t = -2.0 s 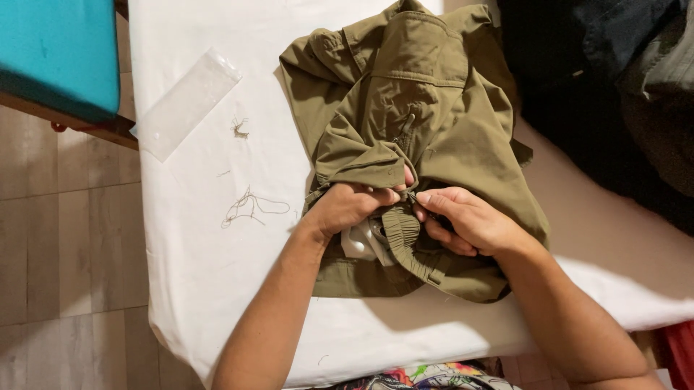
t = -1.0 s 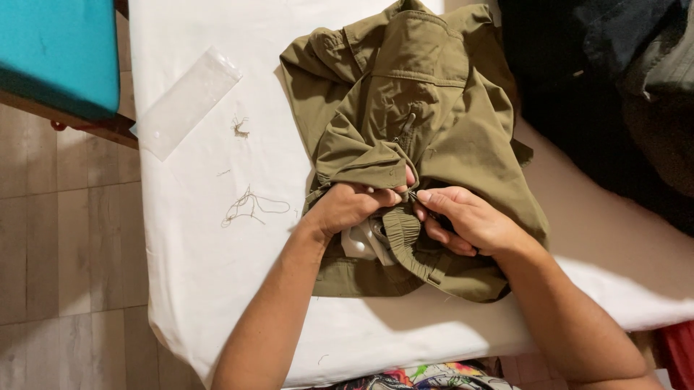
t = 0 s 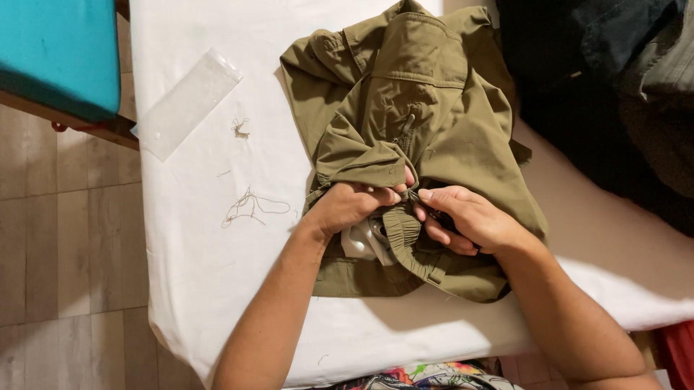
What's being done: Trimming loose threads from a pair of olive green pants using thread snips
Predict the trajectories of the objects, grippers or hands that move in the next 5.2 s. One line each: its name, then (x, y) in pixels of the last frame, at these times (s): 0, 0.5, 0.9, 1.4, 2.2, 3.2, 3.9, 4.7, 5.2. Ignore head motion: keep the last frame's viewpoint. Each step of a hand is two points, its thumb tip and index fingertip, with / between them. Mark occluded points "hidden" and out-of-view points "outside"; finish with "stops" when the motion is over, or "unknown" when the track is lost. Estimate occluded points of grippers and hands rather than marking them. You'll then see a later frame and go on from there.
black thread snips: (436, 214) (435, 214) (440, 211) (452, 187) (450, 180) (449, 187) (439, 196) (434, 211) (433, 212)
left hand: (406, 200)/(416, 187) (405, 200)/(415, 186) (404, 195)/(413, 182) (403, 197)/(395, 203) (417, 202)/(397, 213) (414, 191)/(391, 209) (406, 183)/(390, 199) (401, 182)/(381, 193) (401, 182)/(380, 194)
right hand: (424, 191)/(421, 218) (423, 191)/(421, 218) (433, 177)/(420, 214) (425, 180)/(418, 176) (424, 182)/(424, 181) (419, 184)/(423, 180) (419, 191)/(409, 174) (428, 188)/(404, 215) (425, 188)/(405, 216)

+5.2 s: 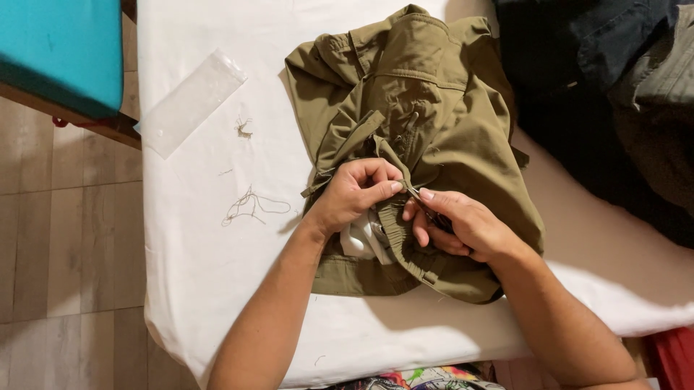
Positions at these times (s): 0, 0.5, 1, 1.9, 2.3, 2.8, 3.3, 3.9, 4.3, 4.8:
black thread snips: (433, 213) (432, 213) (435, 216) (438, 219) (449, 203) (436, 210) (435, 210) (434, 214) stops
right hand: (425, 190)/(405, 217) (423, 190)/(407, 217) (422, 190)/(412, 216) (422, 195)/(419, 221) (443, 181)/(425, 208) (426, 191)/(415, 218) (425, 189)/(415, 221) (422, 189)/(411, 220) stops

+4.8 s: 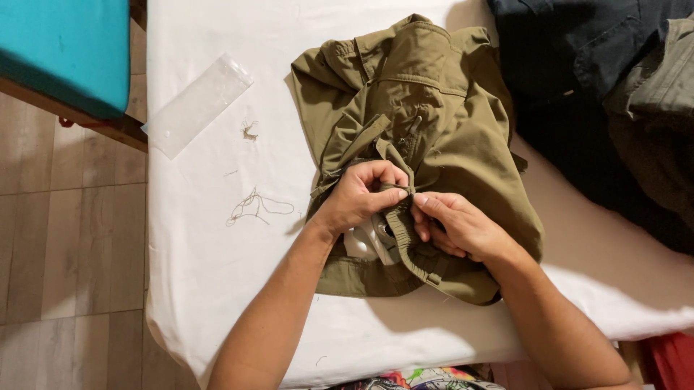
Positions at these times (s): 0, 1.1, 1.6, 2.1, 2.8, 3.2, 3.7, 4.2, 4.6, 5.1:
black thread snips: (435, 221) (434, 214) (432, 214) (433, 216) (433, 218) (434, 207) (433, 214) (432, 208) stops
right hand: (420, 196)/(416, 222) (425, 189)/(416, 221) (422, 190)/(413, 221) (422, 190)/(413, 219) (418, 190)/(414, 218) (427, 182)/(416, 210) (432, 193)/(412, 221) (429, 183)/(414, 210) stops

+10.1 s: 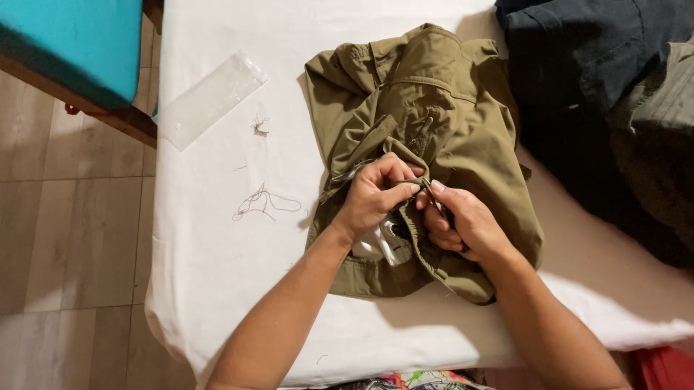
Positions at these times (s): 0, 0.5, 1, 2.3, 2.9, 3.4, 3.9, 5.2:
left hand: (418, 186)/(398, 195) (419, 186)/(399, 194) (421, 190)/(404, 197) (418, 189)/(402, 197) (418, 189)/(398, 195) (419, 188)/(400, 194) (419, 190)/(400, 196) (408, 179)/(386, 187)

